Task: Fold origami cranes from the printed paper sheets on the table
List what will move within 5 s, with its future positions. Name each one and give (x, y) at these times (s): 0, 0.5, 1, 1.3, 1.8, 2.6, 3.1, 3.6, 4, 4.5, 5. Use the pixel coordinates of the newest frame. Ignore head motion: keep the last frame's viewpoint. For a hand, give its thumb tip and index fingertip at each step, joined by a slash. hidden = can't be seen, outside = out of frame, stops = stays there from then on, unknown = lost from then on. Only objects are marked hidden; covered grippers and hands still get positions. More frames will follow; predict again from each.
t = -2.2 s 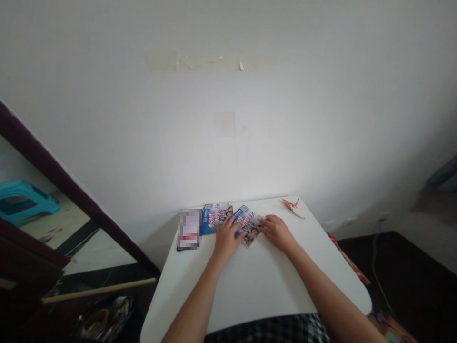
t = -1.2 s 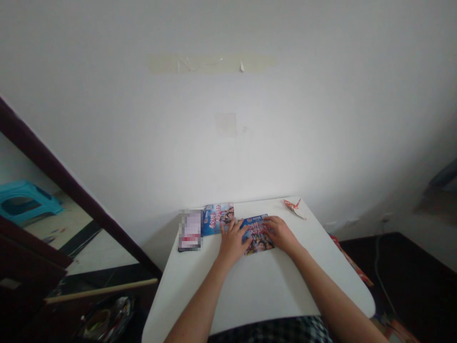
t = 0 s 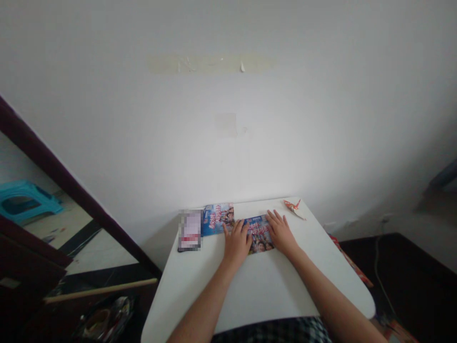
left hand: (250, 234)/(251, 224) (255, 237)/(255, 223) (250, 235)/(249, 222) (254, 236)/(256, 223) (256, 238)/(255, 223) (252, 237)/(253, 226) (253, 254)/(252, 231) (253, 249)/(252, 232) (251, 241)/(251, 233) (248, 236)/(246, 219) (247, 235)/(250, 232)
right hand: (270, 227)/(264, 216) (262, 233)/(255, 222) (267, 229)/(264, 216) (264, 229)/(258, 219) (262, 233)/(258, 220) (265, 232)/(258, 220) (266, 252)/(259, 231) (265, 245)/(261, 235) (266, 241)/(263, 235) (266, 230)/(266, 231) (264, 232)/(265, 227)

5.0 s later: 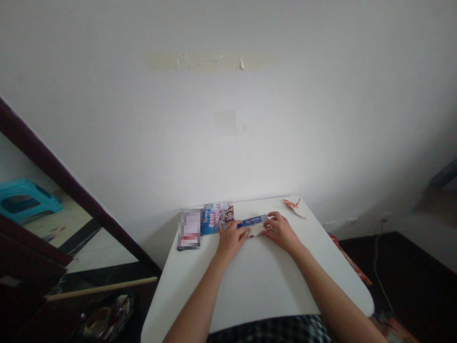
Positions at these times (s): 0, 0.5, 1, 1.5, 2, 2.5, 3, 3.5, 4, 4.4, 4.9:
left hand: (247, 233)/(249, 230) (245, 232)/(249, 227) (244, 229)/(248, 224) stops

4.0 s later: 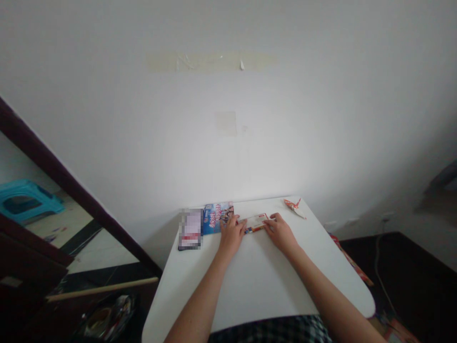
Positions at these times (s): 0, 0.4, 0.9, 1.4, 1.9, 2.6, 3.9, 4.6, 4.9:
left hand: (244, 226)/(247, 221) (248, 228)/(248, 221) (248, 229)/(248, 221) (249, 229)/(248, 221) (251, 230)/(247, 221) (252, 231)/(246, 221) (252, 231)/(246, 221) (253, 232)/(248, 221) (249, 231)/(248, 221)

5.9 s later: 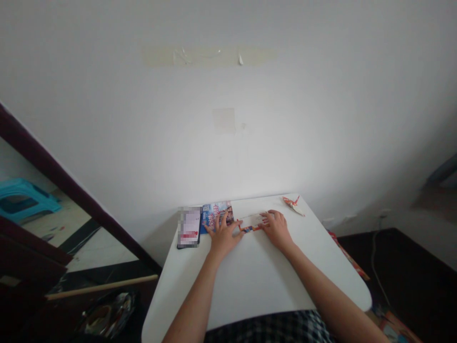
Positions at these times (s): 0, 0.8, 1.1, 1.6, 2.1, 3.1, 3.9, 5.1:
left hand: (244, 233)/(241, 223) (257, 240)/(258, 231) (256, 240)/(254, 225) stops
right hand: (262, 224)/(262, 216) (262, 226)/(260, 222) (263, 230)/(262, 231) (261, 224)/(259, 225) (257, 216)/(256, 216) (256, 216)/(253, 212) (266, 237)/(260, 224) (263, 229)/(261, 230)

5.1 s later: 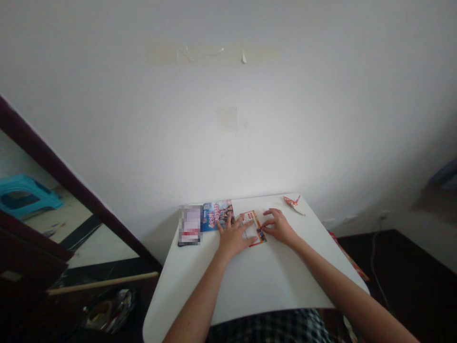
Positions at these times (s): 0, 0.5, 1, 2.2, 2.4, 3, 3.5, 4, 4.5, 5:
blue printed paper sheet with orange and white back: (252, 229) (252, 229) (252, 229) (252, 228) (252, 228) (250, 226) (251, 224) (251, 224) (254, 224) (258, 220)
left hand: (257, 239)/(253, 221) (257, 240)/(253, 222) (257, 239)/(253, 222) (256, 239)/(253, 221) (256, 239)/(252, 221) (248, 231)/(245, 219) (248, 232)/(245, 222) (248, 232)/(245, 222) (251, 234)/(245, 222) (251, 235)/(246, 220)
right hand: (263, 228)/(261, 229) (257, 213)/(255, 214) (255, 210)/(254, 210) (268, 239)/(264, 231) (268, 240)/(262, 232) (262, 232)/(256, 224) (260, 239)/(258, 227) (260, 232)/(257, 226) (266, 232)/(259, 226) (274, 226)/(267, 211)

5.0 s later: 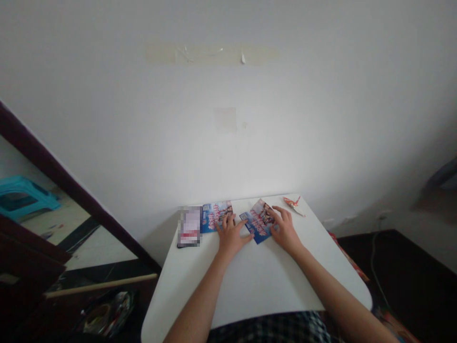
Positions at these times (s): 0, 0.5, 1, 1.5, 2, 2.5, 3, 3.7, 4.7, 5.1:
left hand: (251, 236)/(246, 221) (250, 235)/(255, 226) (259, 247)/(257, 228) (256, 243)/(255, 230) (252, 232)/(251, 232) (249, 229)/(246, 225) (246, 228)/(249, 220) stops
right hand: (274, 227)/(268, 212) (269, 231)/(263, 225) (264, 241)/(260, 227) (264, 244)/(259, 229) (265, 236)/(264, 231) (269, 226)/(267, 223) (269, 227)/(267, 219) (268, 227)/(264, 223) stops

